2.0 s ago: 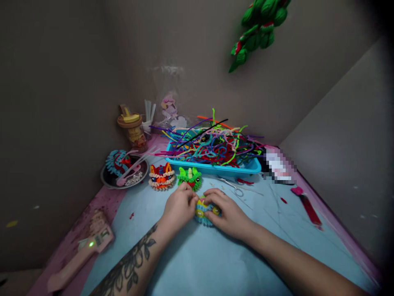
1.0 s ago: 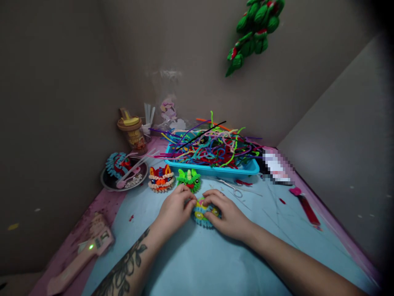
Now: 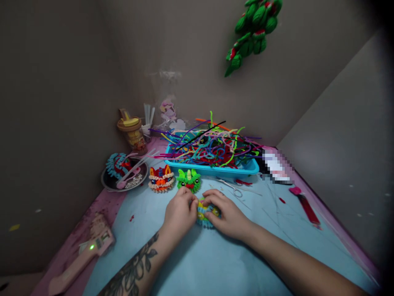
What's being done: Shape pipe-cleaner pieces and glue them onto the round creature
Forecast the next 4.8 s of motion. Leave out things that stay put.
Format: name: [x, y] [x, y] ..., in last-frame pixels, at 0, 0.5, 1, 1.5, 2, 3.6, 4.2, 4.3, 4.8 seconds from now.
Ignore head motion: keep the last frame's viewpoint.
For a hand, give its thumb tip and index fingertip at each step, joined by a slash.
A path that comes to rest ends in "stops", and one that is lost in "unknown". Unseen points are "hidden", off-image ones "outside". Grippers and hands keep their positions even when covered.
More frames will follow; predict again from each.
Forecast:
left hand: [195, 201]/[198, 205] [194, 200]/[199, 203] [185, 189]/[185, 183] [159, 223]/[168, 214] [156, 237]/[168, 213] [178, 199]/[175, 200] [174, 203]/[177, 202] [172, 203]/[178, 201] [175, 207]/[182, 205]
right hand: [210, 213]/[203, 207] [209, 213]/[203, 207] [209, 214]/[203, 205] [222, 197]/[217, 191] [227, 193]/[222, 186] [242, 153]/[238, 159] [190, 133]/[183, 132] [189, 142]/[182, 140] [168, 137]/[167, 133]

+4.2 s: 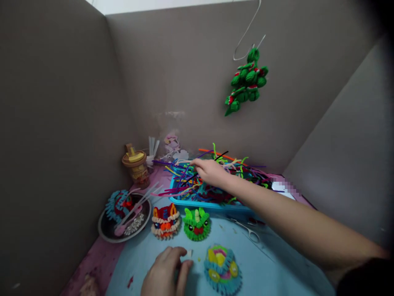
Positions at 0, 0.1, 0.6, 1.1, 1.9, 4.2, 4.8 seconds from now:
pink hot glue gun: [88, 287] [88, 287] [88, 287] [88, 287] [88, 287] hidden [54, 235]
yellow pipe cleaner: [171, 171] [171, 171] [171, 168] [142, 110] [187, 251] [243, 242] [243, 242]
left hand: [184, 259]/[187, 257] [182, 259]/[188, 254] [185, 265]/[193, 261] [184, 256]/[185, 251] [193, 250]/[189, 250] unknown
right hand: [198, 168]/[190, 166] [196, 176]/[188, 172] [174, 170]/[173, 166] [163, 95]/[151, 97] [244, 252]/[237, 251] outside [295, 266]/[301, 270]

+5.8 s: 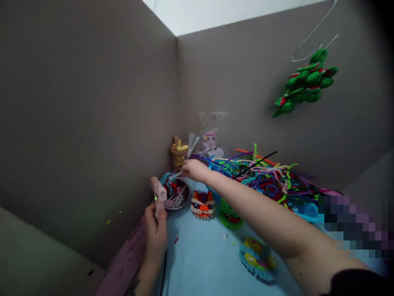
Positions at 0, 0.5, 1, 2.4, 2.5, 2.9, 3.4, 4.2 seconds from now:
pink hot glue gun: [159, 193] [172, 197] [176, 200] [174, 202] [174, 202] stops
long translucent glue stick: [176, 175] [196, 202] [201, 202] [210, 214] [210, 215] [209, 215] [212, 205] [212, 217]
left hand: [162, 209]/[161, 208] [174, 216]/[168, 212] [177, 223]/[170, 215] [173, 225]/[164, 217] stops
right hand: [184, 174]/[183, 174] [198, 205]/[193, 208] [196, 207]/[196, 211] [191, 209]/[195, 216] [190, 210]/[195, 215] [188, 209]/[196, 215] [189, 212]/[192, 217] [190, 211]/[197, 211]

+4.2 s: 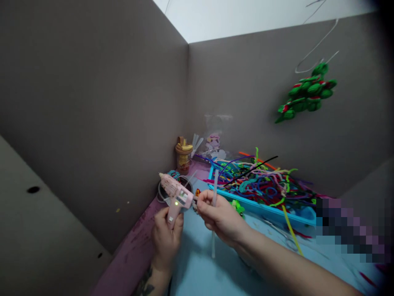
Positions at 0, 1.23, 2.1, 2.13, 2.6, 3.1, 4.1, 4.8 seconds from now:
pink hot glue gun: [176, 194] [182, 196] [169, 190] [167, 190] [174, 199] [165, 229] stops
long translucent glue stick: [214, 212] [213, 212] [186, 212] [184, 211] [200, 217] stops
left hand: [178, 216]/[170, 211] [184, 218]/[175, 211] [169, 211]/[163, 207] [168, 210]/[161, 206] [173, 219]/[167, 213] [176, 244]/[162, 239] [333, 295]/outside [306, 283]/outside
right hand: [196, 201]/[202, 204] [199, 201]/[204, 205] [177, 188]/[178, 185] [181, 189]/[181, 184] [296, 222]/[293, 217] [328, 270]/[322, 263] [314, 287]/outside [310, 289]/[315, 293]

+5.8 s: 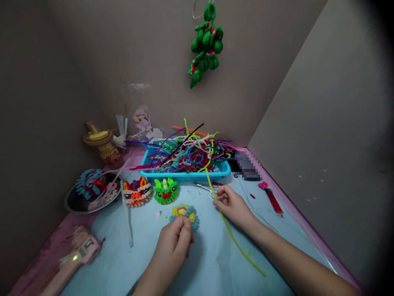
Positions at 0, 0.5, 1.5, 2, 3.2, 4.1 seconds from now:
yellow pipe cleaner: [227, 226] [213, 244] [140, 161] [146, 162] [148, 156] [152, 153]
left hand: [192, 225]/[191, 241] [197, 226]/[202, 228] [120, 150]/[118, 155] [127, 152]/[124, 155] [173, 164]/[173, 169] [176, 168]/[177, 171]
right hand: [215, 203]/[219, 198] [199, 224]/[205, 212] [191, 170]/[191, 160] [193, 162]/[194, 162] [187, 171]/[186, 170] [191, 165]/[191, 169]

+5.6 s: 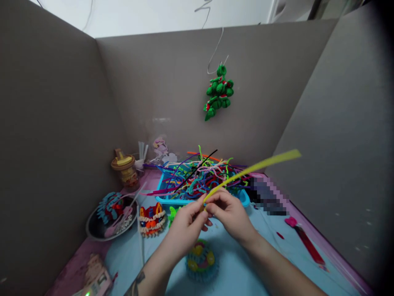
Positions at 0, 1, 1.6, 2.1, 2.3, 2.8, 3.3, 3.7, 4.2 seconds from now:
yellow pipe cleaner: [243, 173] [251, 178] [233, 191] [255, 195] [258, 200] [254, 197] [260, 208] [254, 188] [252, 191]
left hand: [212, 213]/[214, 197] [210, 213]/[201, 189] [200, 217]/[207, 210] [198, 211]/[203, 212] [194, 210]/[200, 208] [193, 207]/[198, 208] [195, 212]/[200, 211] [205, 214]/[205, 202] [205, 214]/[209, 214]
right hand: [207, 205]/[207, 206] [208, 206]/[209, 208] [210, 199]/[209, 203] [216, 200]/[216, 202] [214, 203]/[215, 204] [214, 203]/[215, 206] [210, 206]/[211, 207] [217, 199]/[217, 203] [215, 200]/[215, 205]

